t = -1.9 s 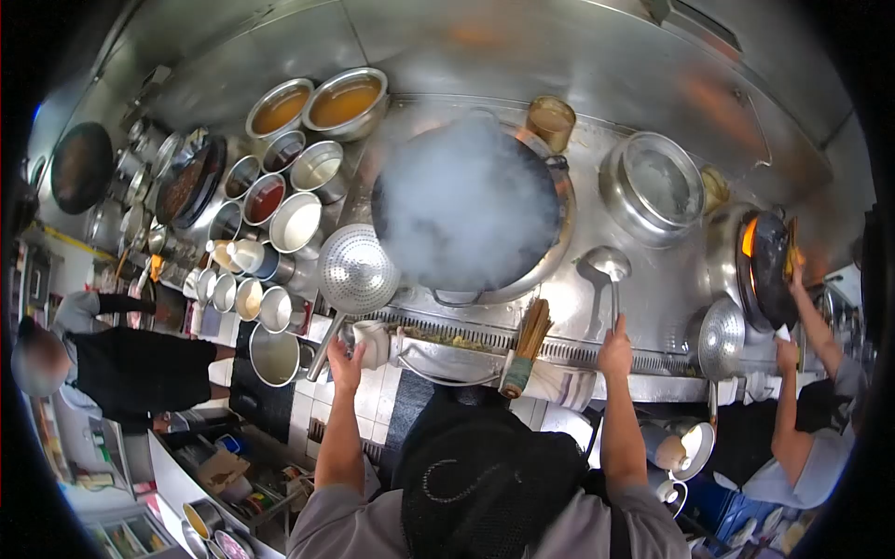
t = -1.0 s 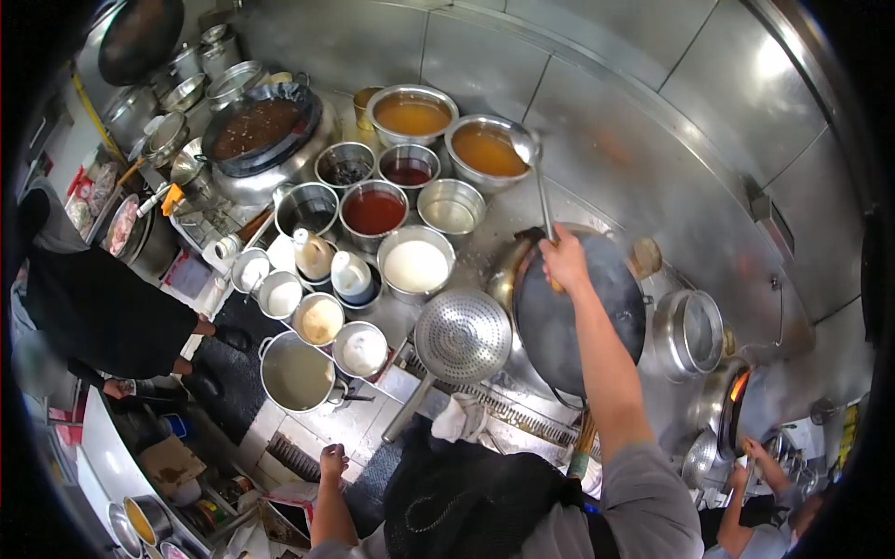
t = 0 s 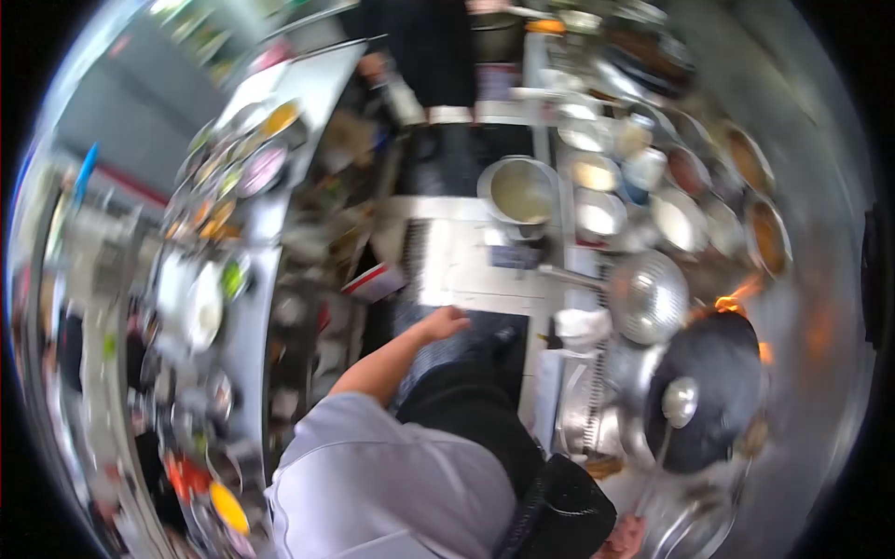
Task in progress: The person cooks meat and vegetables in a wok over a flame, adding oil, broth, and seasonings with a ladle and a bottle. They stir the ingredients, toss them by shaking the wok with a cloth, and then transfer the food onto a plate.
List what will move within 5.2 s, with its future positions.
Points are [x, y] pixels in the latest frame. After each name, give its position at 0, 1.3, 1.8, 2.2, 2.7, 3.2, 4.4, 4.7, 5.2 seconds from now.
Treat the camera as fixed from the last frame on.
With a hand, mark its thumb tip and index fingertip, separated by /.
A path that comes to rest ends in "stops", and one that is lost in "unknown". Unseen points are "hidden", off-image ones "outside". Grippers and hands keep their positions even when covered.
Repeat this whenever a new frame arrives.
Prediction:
long steel ladle with wooden handle: [668, 433] [669, 426] [691, 433] [670, 490] [692, 478] [739, 224] [702, 449] [675, 457] [670, 497]
small steel ingredient bowl: [221, 397] [241, 325] [594, 339] [755, 405] [724, 335] [273, 296] hidden hidden hidden
left hand: [467, 320]/[463, 318] [279, 338]/[271, 329] [540, 321]/[551, 306] [720, 369]/[731, 368] [669, 310]/[671, 296] [288, 307]/[290, 316] [560, 319]/[570, 311] [633, 445]/[662, 436] [633, 449]/[657, 438]
right hand: [635, 521]/[627, 515] [648, 459]/[638, 465] [644, 479]/[653, 474] [610, 557]/[638, 541] [624, 537]/[650, 529] [721, 254]/[729, 252] [665, 474]/[684, 470] [640, 497]/[665, 485] [621, 553]/[650, 537]

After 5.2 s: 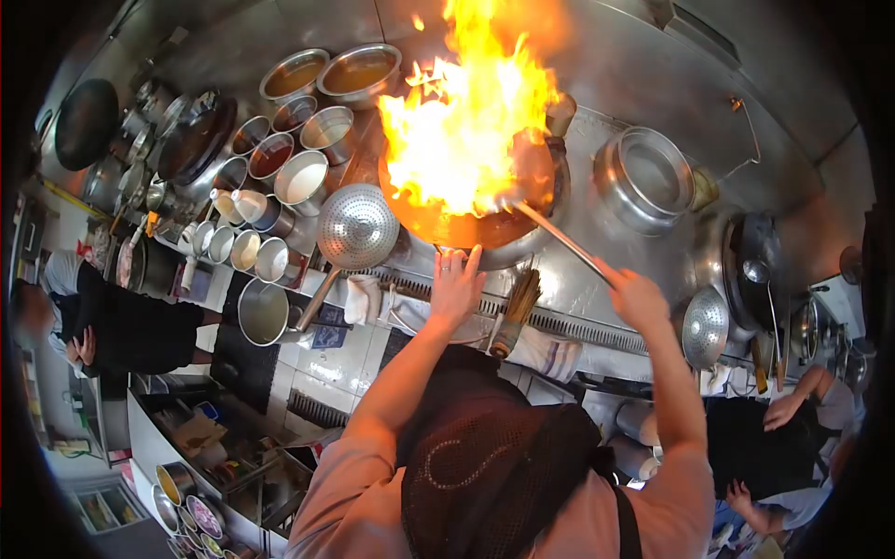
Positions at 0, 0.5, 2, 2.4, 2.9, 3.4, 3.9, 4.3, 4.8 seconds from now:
long steel ladle with wooden handle: [552, 232] [451, 212] [251, 344] [298, 321] [516, 210] [509, 219] [528, 192] [307, 141] [221, 182]
left hand: [484, 273]/[477, 245] [431, 340]/[422, 310] [279, 460]/[273, 453] [305, 392]/[301, 381] [466, 282]/[467, 247] [435, 293]/[431, 262] [266, 294]/[260, 280] [264, 216]/[228, 210] [272, 209]/[240, 206]
right hand: [612, 291]/[599, 257] [496, 326]/[502, 288] [277, 373]/[282, 356] [352, 346]/[337, 336] [533, 274]/[540, 239] [565, 292]/[561, 258] [544, 277]/[548, 245] [333, 203]/[341, 175] [238, 195]/[245, 180]

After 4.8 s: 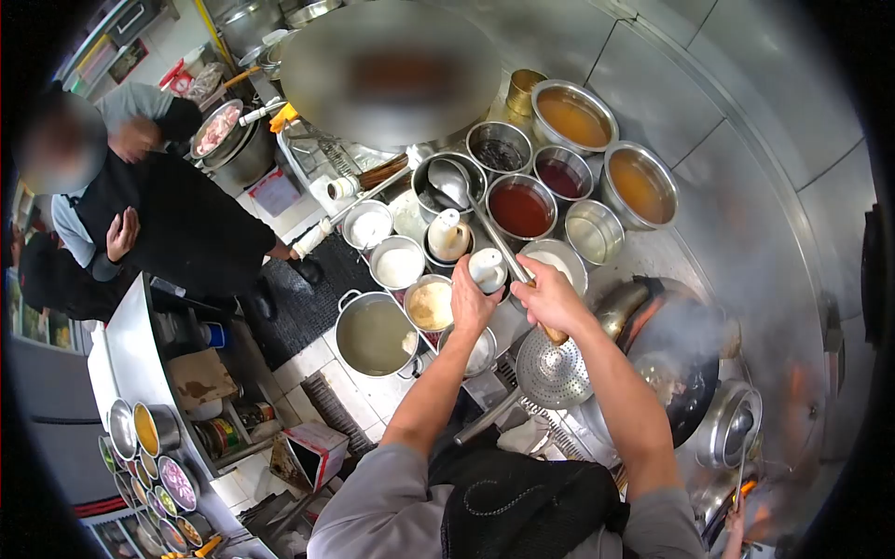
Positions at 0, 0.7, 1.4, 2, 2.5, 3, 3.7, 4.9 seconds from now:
long steel ladle with wooden handle: [487, 226] [518, 223] [629, 326] [685, 470] [687, 350] [543, 191] [532, 184] [665, 446]
sauce bottle with cream top: [488, 268] [452, 324] [505, 378] [632, 416] [507, 289] [485, 279] stops
dark soy sauce bottle: [447, 235] [447, 235] [447, 235] [447, 235] [447, 235] [447, 235] [447, 235] [586, 326]
left hand: [501, 287]/[466, 251] [481, 339]/[427, 297] [529, 410]/[502, 338] [651, 440]/[642, 399] [537, 315]/[494, 262] [460, 270]/[427, 246] [448, 253]/[413, 221] [587, 348]/[586, 278]
right hand: [515, 284]/[520, 255] [547, 296]/[550, 262] [636, 430]/[640, 391] [655, 537]/[672, 519] [659, 432]/[672, 406] [551, 252]/[560, 229] [536, 232]/[550, 213] [634, 503]/[654, 485]

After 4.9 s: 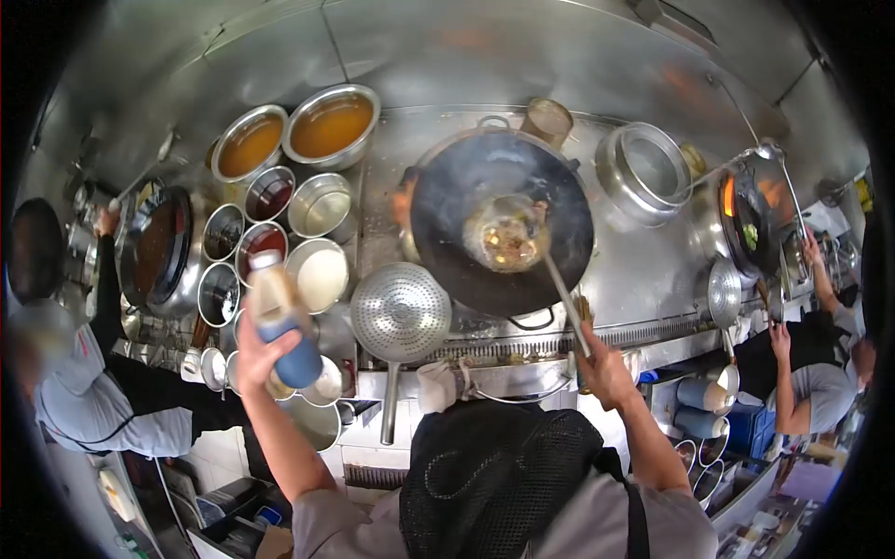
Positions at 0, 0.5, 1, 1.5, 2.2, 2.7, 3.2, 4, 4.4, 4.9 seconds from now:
long steel ladle with wooden handle: [554, 279] [584, 281] [561, 270] [523, 266] [558, 239] [596, 255] [554, 277] [281, 434] [315, 549] [281, 538]
dark soy sauce bottle: [282, 321] [482, 286] [295, 383] [197, 375] [237, 332] stops
left hand: [299, 334]/[269, 284] [505, 290]/[481, 256] [313, 382]/[259, 356] [208, 358]/[176, 376] [246, 354]/[219, 359] [364, 421]/[330, 419] [423, 437]/[387, 434] [384, 458]/[354, 431] outside outside
right hand: [584, 353]/[588, 320] [623, 361]/[618, 329] [596, 338]/[592, 311] [558, 335]/[557, 306] [578, 304]/[583, 276] [650, 311]/[640, 286] [629, 302]/[606, 286] outside/[375, 487] [298, 420]/[292, 400] [206, 378]/[205, 372]

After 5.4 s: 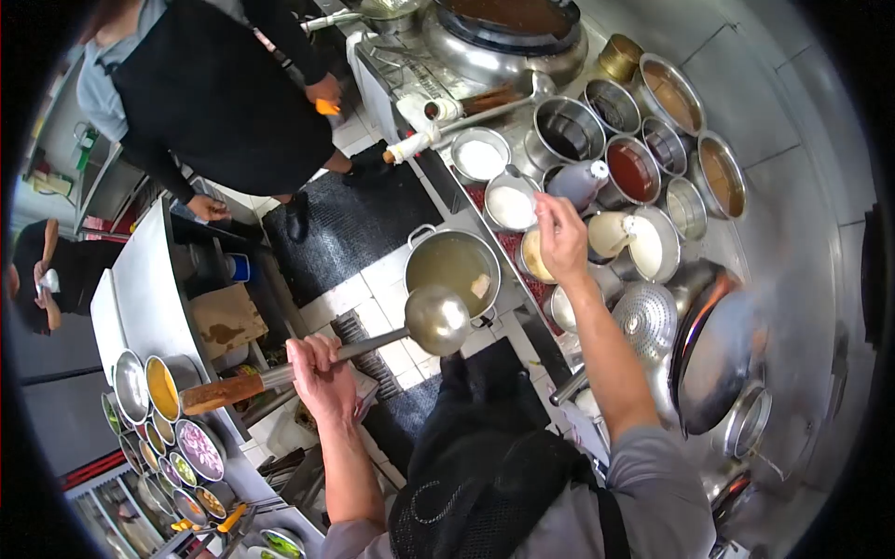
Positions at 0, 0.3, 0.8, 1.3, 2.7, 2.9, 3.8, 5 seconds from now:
long steel ladle with wooden handle: [364, 345] [374, 321] [390, 274] [396, 294] [469, 337] [491, 335] [488, 334] [728, 429]
small metal seasoning spoon: [523, 180] [518, 217] [600, 260] [553, 266] [606, 318] [626, 328] [606, 317] hidden
left hand: [290, 341]/[310, 360] [282, 318]/[311, 344] [297, 267]/[324, 295] [293, 287]/[319, 318] [348, 342]/[373, 375] [375, 334]/[397, 369] [385, 321]/[402, 355] [637, 444]/[650, 427]
right hand: [539, 205]/[535, 196] [534, 220]/[530, 220] [590, 243]/[575, 236] [573, 265]/[566, 266] [632, 319]/[620, 316] [652, 332]/[638, 327] [636, 321]/[623, 314] [701, 467]/[700, 460]

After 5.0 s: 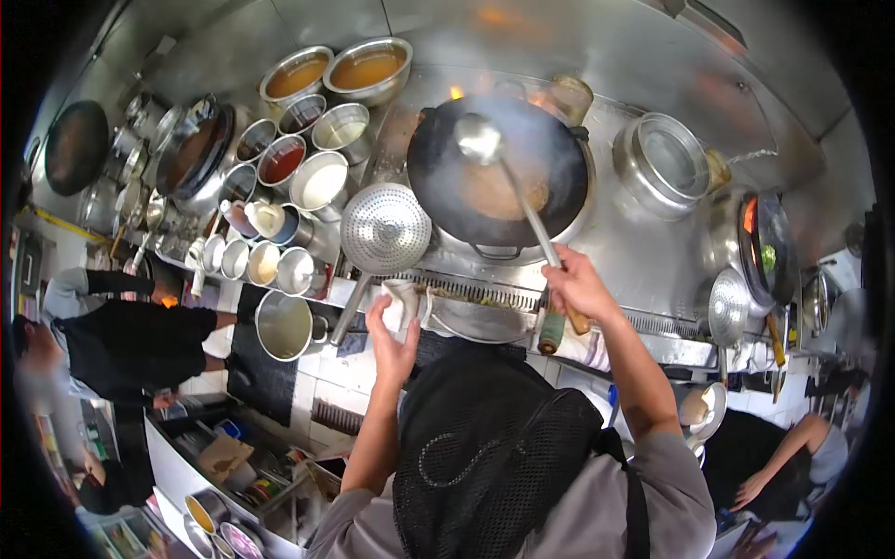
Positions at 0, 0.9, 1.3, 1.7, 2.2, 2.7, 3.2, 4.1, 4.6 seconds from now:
long steel ladle with wooden handle: [520, 200] [563, 224] [573, 202] [566, 187] [568, 211] [564, 196] [575, 209] [398, 171] [387, 170]
left hand: [413, 318]/[385, 295] [522, 289]/[524, 245] [513, 283]/[510, 243] [463, 311]/[455, 286] [420, 313]/[415, 292] [375, 288]/[372, 268] [298, 206]/[293, 192] [334, 194]/[332, 187] [363, 134]/[356, 128]
right hand: [542, 265]/[541, 258] [573, 262]/[566, 267] [580, 259]/[581, 243] [583, 243]/[587, 219] [655, 260]/[631, 234] [589, 267]/[598, 246] [602, 296]/[605, 266] [437, 240]/[444, 221] [430, 231]/[431, 217]

